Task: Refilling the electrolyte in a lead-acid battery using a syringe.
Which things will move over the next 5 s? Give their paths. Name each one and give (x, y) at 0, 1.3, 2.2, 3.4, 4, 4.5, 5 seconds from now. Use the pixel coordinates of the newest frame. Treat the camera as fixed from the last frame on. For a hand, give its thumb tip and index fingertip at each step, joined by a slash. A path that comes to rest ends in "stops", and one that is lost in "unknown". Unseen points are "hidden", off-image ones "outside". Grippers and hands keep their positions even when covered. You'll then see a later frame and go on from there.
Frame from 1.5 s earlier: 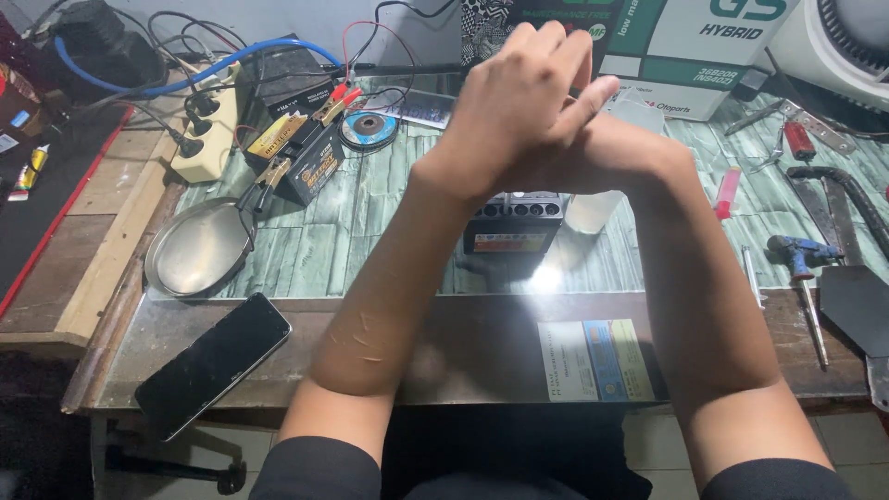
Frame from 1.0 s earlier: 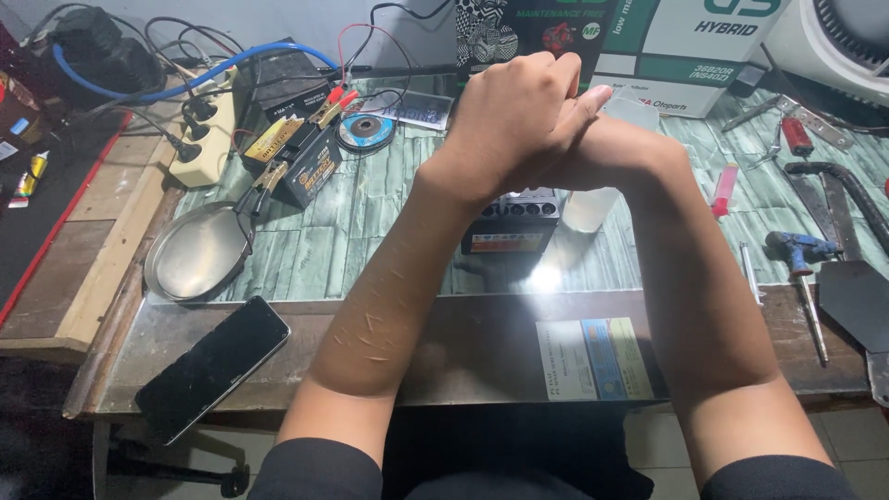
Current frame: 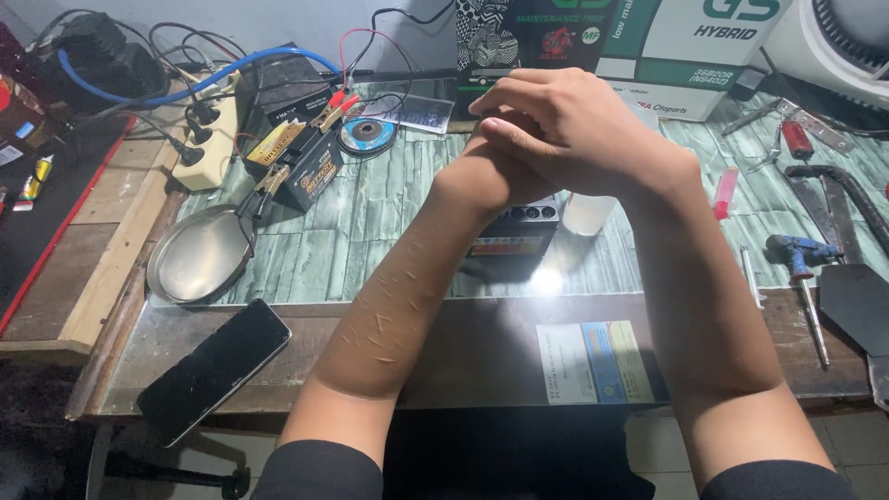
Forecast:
thin clear syringe with white plunger: hidden (523, 131) (672, 86) (635, 102) (632, 119) (630, 129) (633, 117)
left hand: (560, 140)/(568, 100) (518, 127)/(541, 108) (641, 130)/(658, 104) (611, 151)/(636, 115) (606, 169)/(639, 120) (598, 173)/(634, 128) (595, 168)/(636, 126)
right hand: (485, 124)/(479, 117) (542, 115)/(563, 93) (690, 74)/(697, 87) (651, 78)/(669, 112) (646, 94)/(670, 119) (635, 106)/(667, 122) (647, 77)/(701, 102)

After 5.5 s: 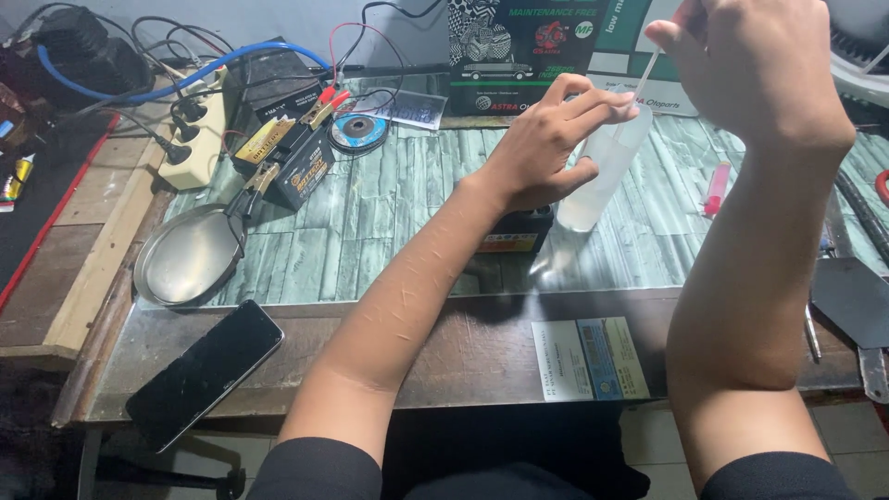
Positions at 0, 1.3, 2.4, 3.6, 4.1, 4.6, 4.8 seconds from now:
thin clear syringe with white plunger: (635, 100) (528, 57) (489, 118) (489, 181) (497, 132) (488, 160) (480, 155)
left hand: (588, 158)/(631, 112) (532, 70)/(517, 17) (479, 123)/(497, 46) (516, 118)/(515, 120) (497, 61)/(500, 82) (518, 89)/(518, 97) (497, 46)/(534, 93)
right hand: (652, 29)/(692, 61) (503, 142)/(536, 128) (480, 183)/(499, 183) (541, 129)/(540, 58) (479, 174)/(493, 177) (480, 184)/(459, 176) (482, 177)/(477, 171)

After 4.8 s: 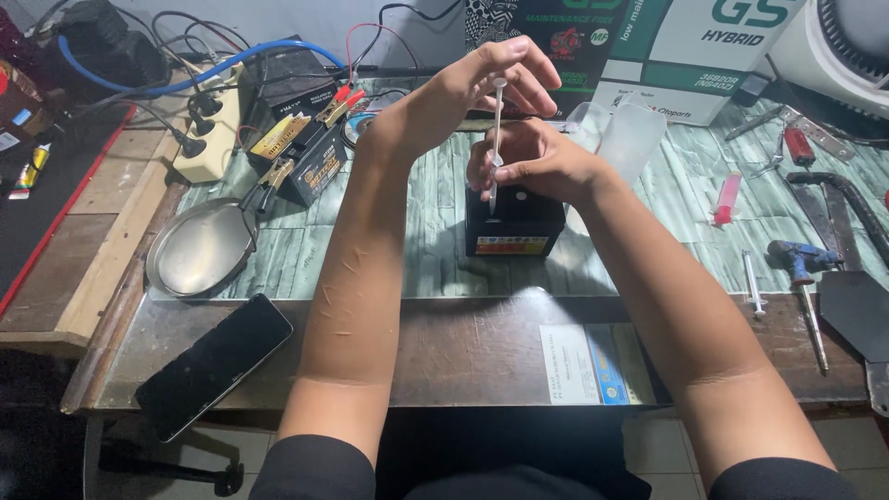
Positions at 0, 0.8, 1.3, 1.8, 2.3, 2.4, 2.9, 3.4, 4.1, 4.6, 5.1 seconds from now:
thin clear syringe with white plunger: (496, 156) (503, 157) (504, 163) (502, 167) (501, 169) (501, 170) (498, 177) (497, 183) (508, 154) (701, 86) (645, 108)
left hand: (520, 48)/(552, 96) (530, 74)/(551, 119) (540, 87)/(564, 131) (534, 96)/(563, 130) (535, 120)/(566, 127) (531, 121)/(563, 125) (521, 140)/(551, 125) (516, 158)/(544, 127) (538, 109)/(548, 62) (641, 109)/(643, 77) (633, 150)/(641, 119)
right hand: (496, 177)/(492, 172) (508, 165)/(482, 158) (509, 172)/(482, 170) (506, 170)/(481, 170) (506, 171)/(481, 170) (505, 171)/(480, 169) (505, 170)/(483, 167) (504, 173)/(494, 170) (506, 165)/(507, 162) (709, 55)/(740, 34) (646, 104)/(665, 113)

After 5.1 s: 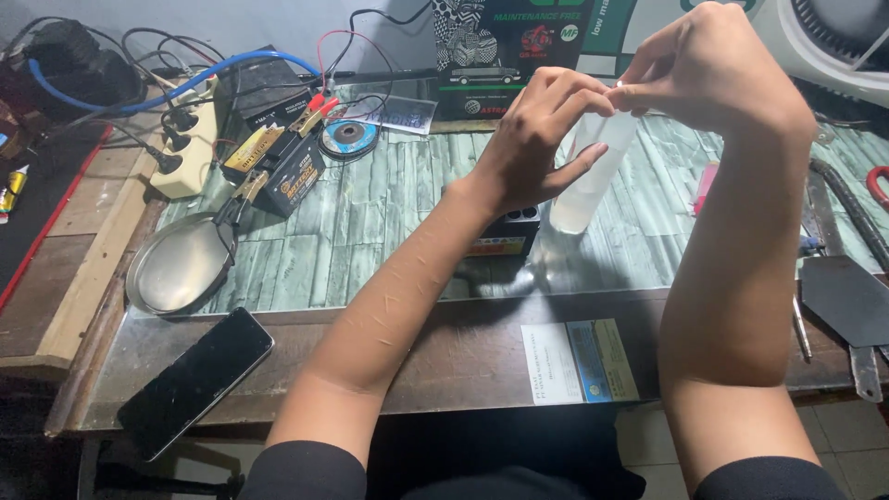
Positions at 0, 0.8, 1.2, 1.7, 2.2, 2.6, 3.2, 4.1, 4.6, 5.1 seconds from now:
thin clear syringe with white plunger: (613, 103) (604, 107) (613, 108) (606, 117) (608, 122) (608, 127) (612, 120) (616, 108) (616, 106) (613, 85)
left hand: (601, 145)/(605, 115) (598, 163)/(597, 127) (594, 162)/(615, 121) (595, 164)/(601, 134) (580, 173)/(603, 132) (582, 178)/(609, 127) (583, 181)/(613, 122) (574, 179)/(614, 119) (575, 182)/(616, 127) (598, 133)/(608, 110)
right hand: (613, 99)/(632, 107) (622, 86)/(643, 128) (606, 64)/(638, 122) (615, 89)/(656, 125) (609, 93)/(658, 127) (614, 100)/(669, 122) (648, 88)/(652, 108) (666, 53)/(652, 59) (637, 41)/(665, 47) (615, 31)/(642, 32)

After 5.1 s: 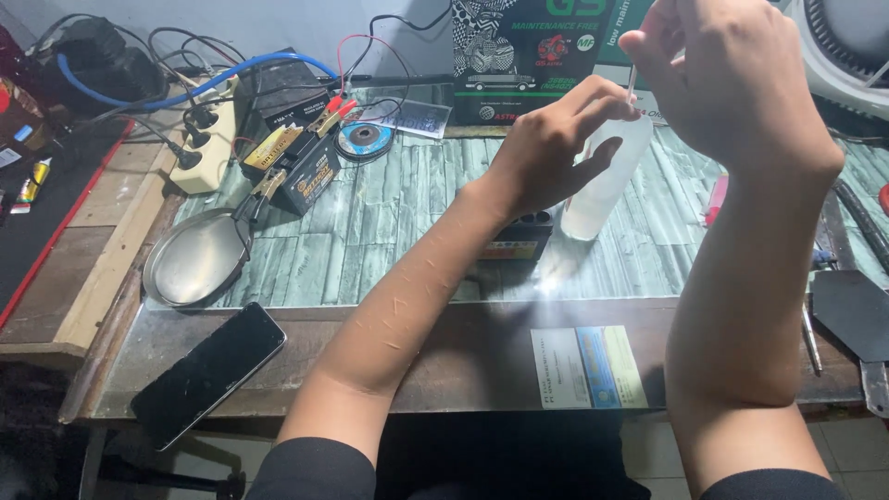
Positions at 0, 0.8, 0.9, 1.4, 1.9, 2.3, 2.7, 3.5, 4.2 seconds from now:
thin clear syringe with white plunger: (631, 94) (569, 69) (563, 72) (621, 150) (618, 156) (595, 154) (545, 164) (552, 156) (555, 157)
left hand: (615, 141)/(626, 119) (576, 84)/(551, 36) (571, 82)/(546, 35) (503, 32)/(476, 34) (514, 72)/(479, 81) (542, 79)/(531, 49) (594, 90)/(584, 106) (590, 84)/(599, 126) (597, 101)/(584, 128)
right hand: (635, 43)/(661, 44) (557, 139)/(587, 109) (542, 127)/(571, 123) (578, 177)/(569, 182) (583, 181)/(569, 182) (563, 187)/(559, 186) (526, 196)/(548, 197) (537, 187)/(546, 195) (534, 188)/(548, 194)

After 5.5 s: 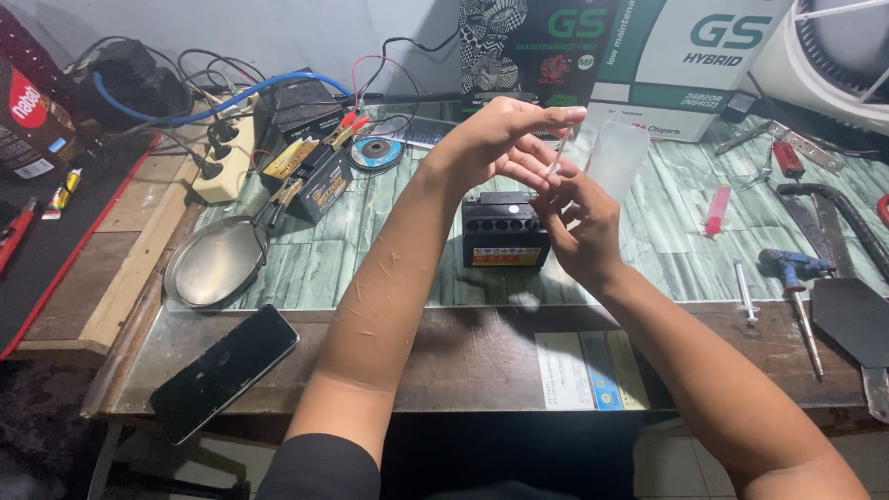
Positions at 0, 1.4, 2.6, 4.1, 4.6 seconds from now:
thin clear syringe with white plunger: (554, 169) (695, 113) (623, 143) (638, 128) (640, 123)
left hand: (580, 111)/(573, 135) (717, 100)/(712, 94) (641, 134)/(639, 131) stops
right hand: (532, 195)/(542, 192) (673, 114)/(686, 129) (634, 131)/(651, 135) (670, 82)/(686, 67) (669, 72)/(680, 53)

